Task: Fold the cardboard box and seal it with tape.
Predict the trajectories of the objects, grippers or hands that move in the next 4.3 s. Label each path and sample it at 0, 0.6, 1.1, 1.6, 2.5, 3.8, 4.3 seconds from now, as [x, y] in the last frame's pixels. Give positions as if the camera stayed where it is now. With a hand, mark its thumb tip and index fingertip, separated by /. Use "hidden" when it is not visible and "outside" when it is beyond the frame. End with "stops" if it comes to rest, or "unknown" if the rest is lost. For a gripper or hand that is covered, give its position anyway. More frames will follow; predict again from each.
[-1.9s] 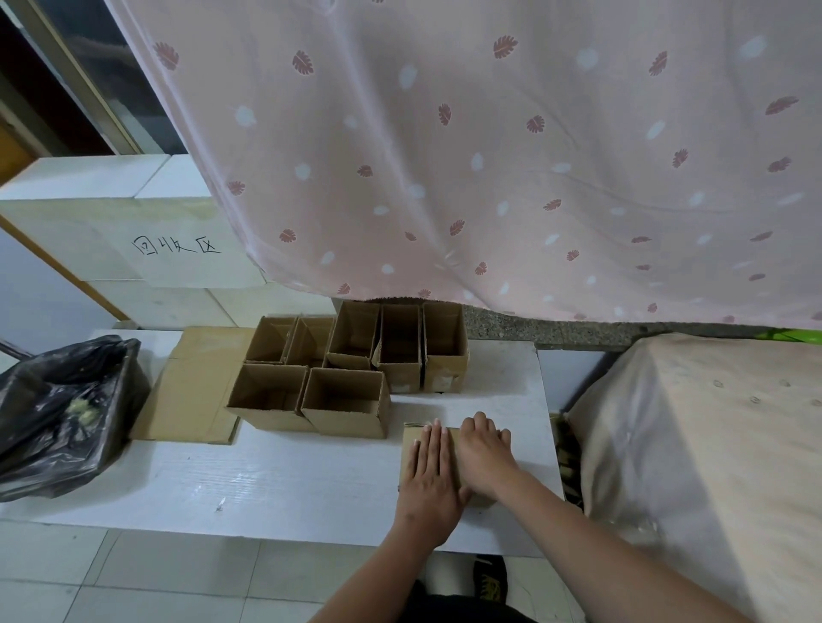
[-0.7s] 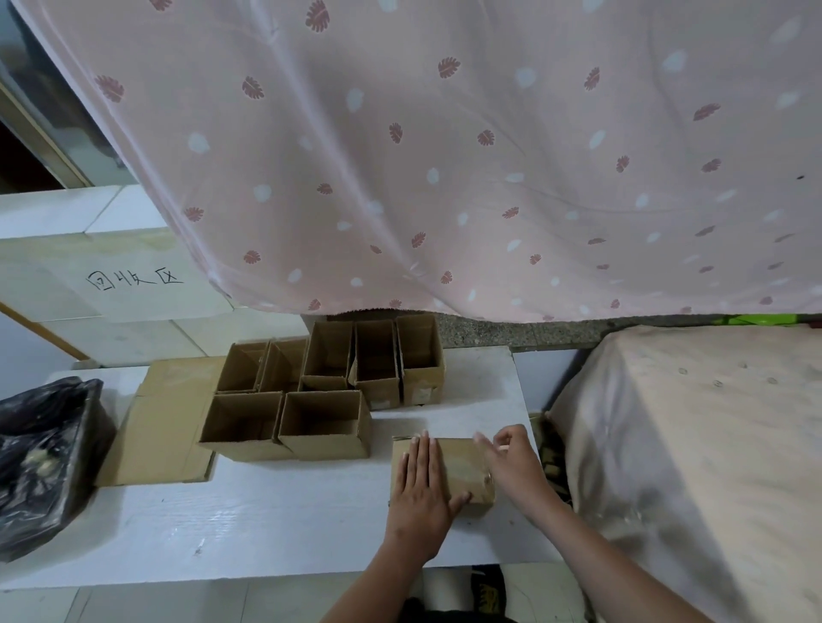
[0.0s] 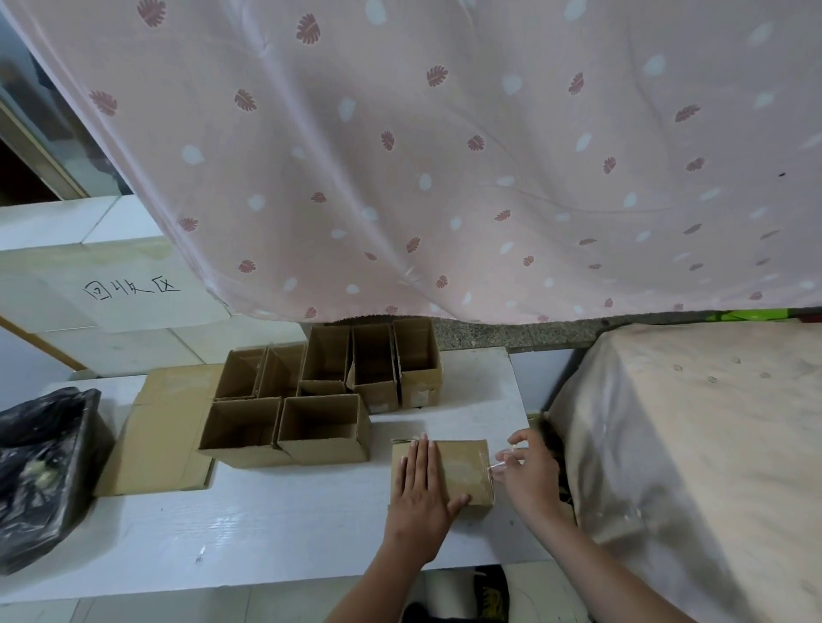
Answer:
small brown cardboard box with flaps: [444, 474] [449, 475] [448, 479] [445, 472] [456, 463] [461, 456] [461, 455]
clear packing tape: [500, 465] [512, 467] [512, 475] [502, 465] [478, 441] [458, 439] [459, 436]
left hand: [465, 489]/[426, 441] [466, 490]/[430, 464] [466, 494]/[430, 461] [467, 523]/[462, 440] [424, 491]/[419, 435] [465, 470]/[431, 424] [464, 465]/[430, 420]
right hand: [514, 465]/[508, 447] [531, 469]/[527, 454] [526, 478]/[533, 462] [523, 464]/[506, 450] [490, 435]/[471, 425] [455, 439]/[453, 441] [457, 432]/[443, 430]

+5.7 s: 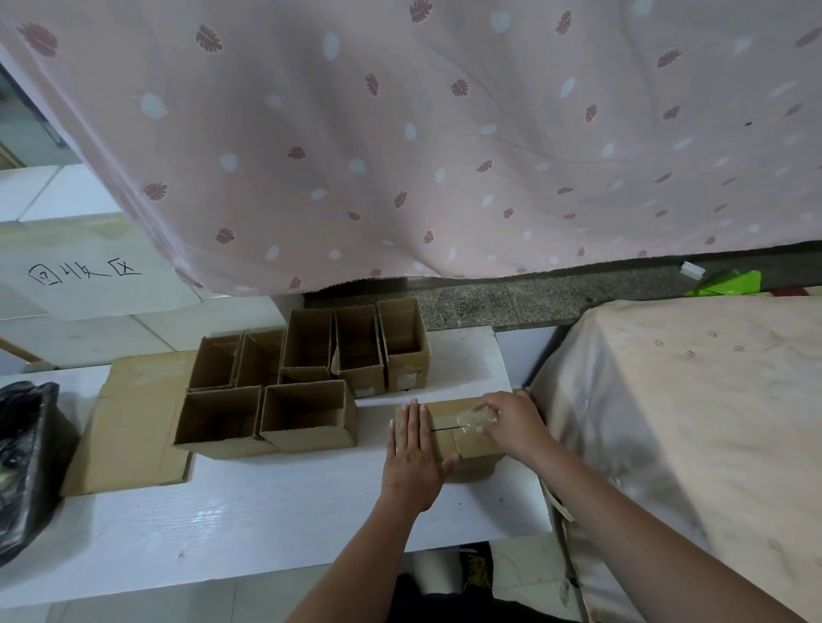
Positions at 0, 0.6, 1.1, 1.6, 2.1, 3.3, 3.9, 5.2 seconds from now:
small brown cardboard box with flaps: [456, 438] [451, 437] [456, 436] [470, 430] [462, 433] [504, 422] [497, 417] [487, 420]
clear packing tape: [474, 419] [469, 419] [478, 419] [541, 401] [539, 406] [526, 397] [489, 410] [478, 383]
left hand: [455, 449]/[418, 405] [455, 447]/[418, 404] [470, 446]/[444, 401] [480, 443]/[443, 397] [498, 448]/[479, 386] [490, 460]/[456, 398] [494, 425]/[450, 384] [477, 418]/[444, 382]
right hand: [478, 431]/[472, 416] [487, 424]/[456, 407] [482, 423]/[472, 413] [534, 416]/[540, 407] [527, 421]/[535, 393] [511, 411]/[526, 400] [489, 418]/[481, 403] [463, 377]/[458, 370]

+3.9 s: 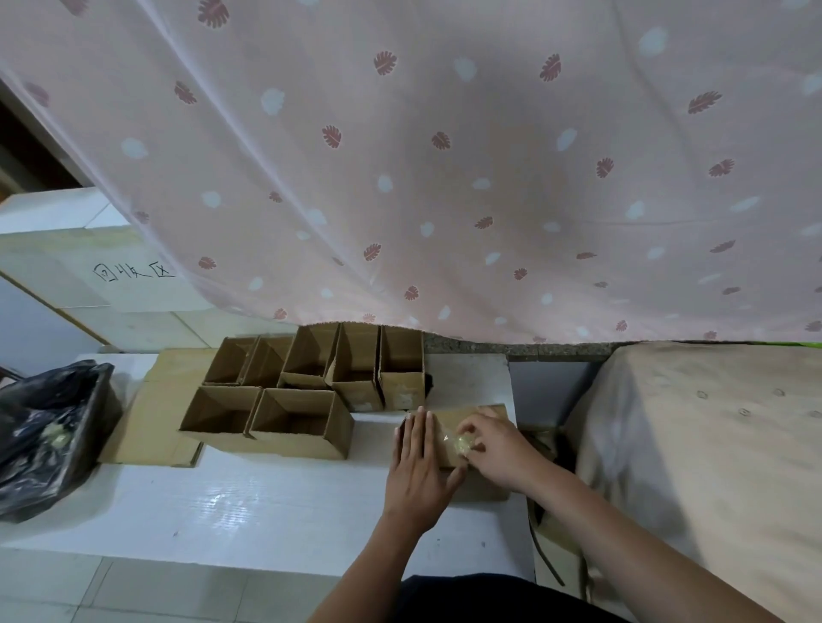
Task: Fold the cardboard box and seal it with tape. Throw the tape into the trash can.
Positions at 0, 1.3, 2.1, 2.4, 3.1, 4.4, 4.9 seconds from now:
small brown cardboard box with flaps: [462, 452] [451, 455] [439, 454] stops
clear packing tape: [464, 443] [452, 413] [196, 471] [86, 496] outside [51, 421] [25, 421]
left hand: [466, 460]/[428, 410] [446, 450]/[422, 407] [148, 489]/[129, 469] [22, 538]/[14, 523] outside outside outside
right hand: [463, 451]/[456, 434] [436, 404]/[435, 396] [189, 477]/[182, 454] [80, 504]/[82, 484] outside [60, 411]/[69, 400] [35, 410]/[50, 408]

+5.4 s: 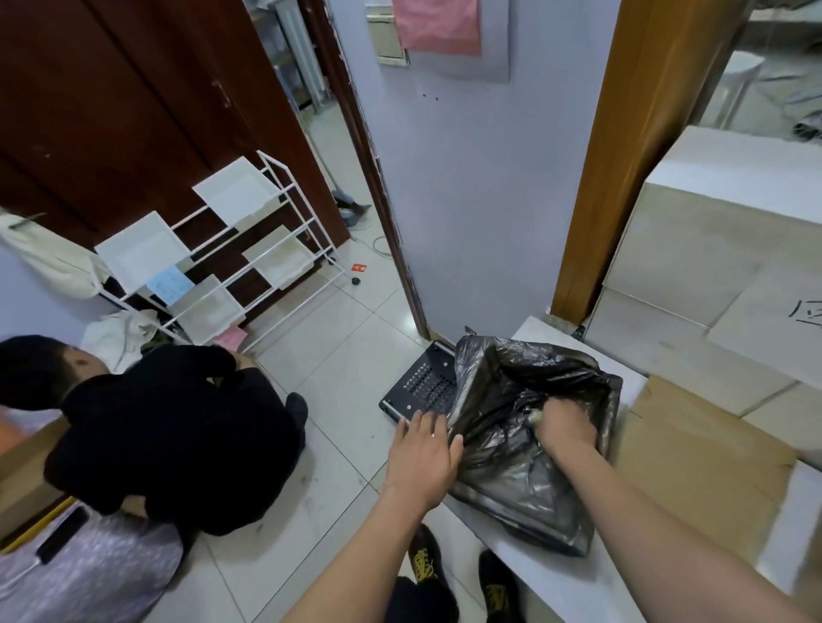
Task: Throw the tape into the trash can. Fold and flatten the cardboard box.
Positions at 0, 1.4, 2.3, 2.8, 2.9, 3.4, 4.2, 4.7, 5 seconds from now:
left hand: [456, 432]/[440, 416] outside outside outside outside outside outside outside outside
right hand: [553, 423]/[551, 415] outside unknown

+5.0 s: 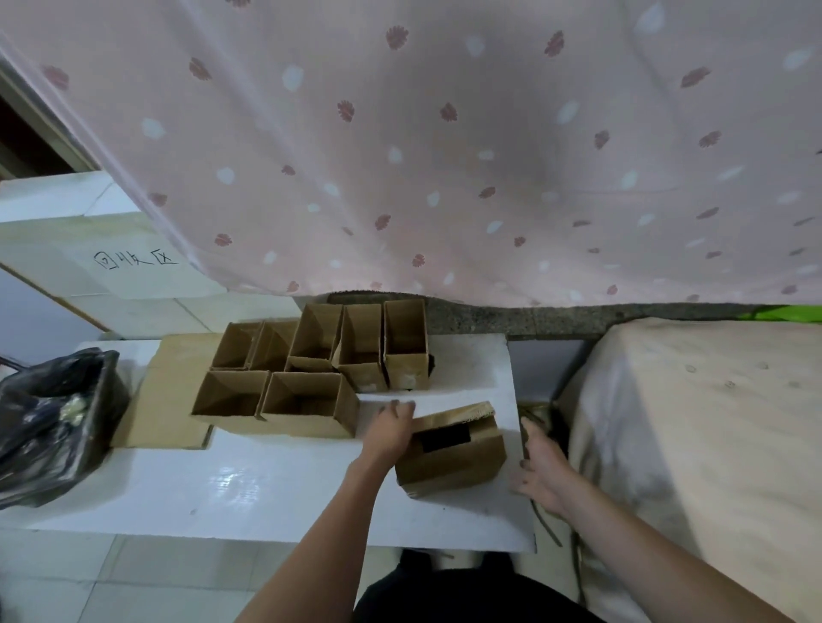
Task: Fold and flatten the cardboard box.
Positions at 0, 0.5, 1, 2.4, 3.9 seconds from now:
left hand: [408, 401]/[404, 402] [440, 414]/[431, 433] [446, 439]/[432, 444] [416, 431]/[396, 428] [428, 475]/[429, 439]
right hand: [513, 416]/[506, 434] [476, 408]/[464, 429] [452, 433]/[464, 432] [471, 407]/[495, 373] [502, 458]/[507, 454]

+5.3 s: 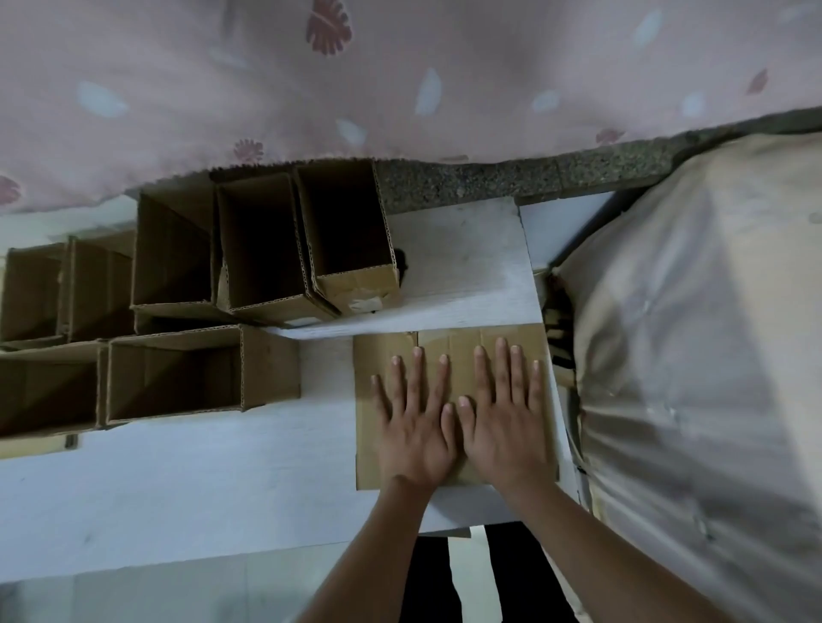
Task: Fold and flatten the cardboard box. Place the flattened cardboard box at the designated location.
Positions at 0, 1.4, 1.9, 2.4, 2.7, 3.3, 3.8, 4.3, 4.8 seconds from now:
small brown cardboard box with flaps: [453, 406] [464, 465] [358, 607] outside outside outside outside outside outside
left hand: [446, 403]/[435, 359] [445, 494]/[395, 508] outside outside outside outside outside outside outside
right hand: [465, 394]/[486, 349] [541, 433]/[530, 405] [495, 561]/[452, 491] outside outside outside outside outside outside

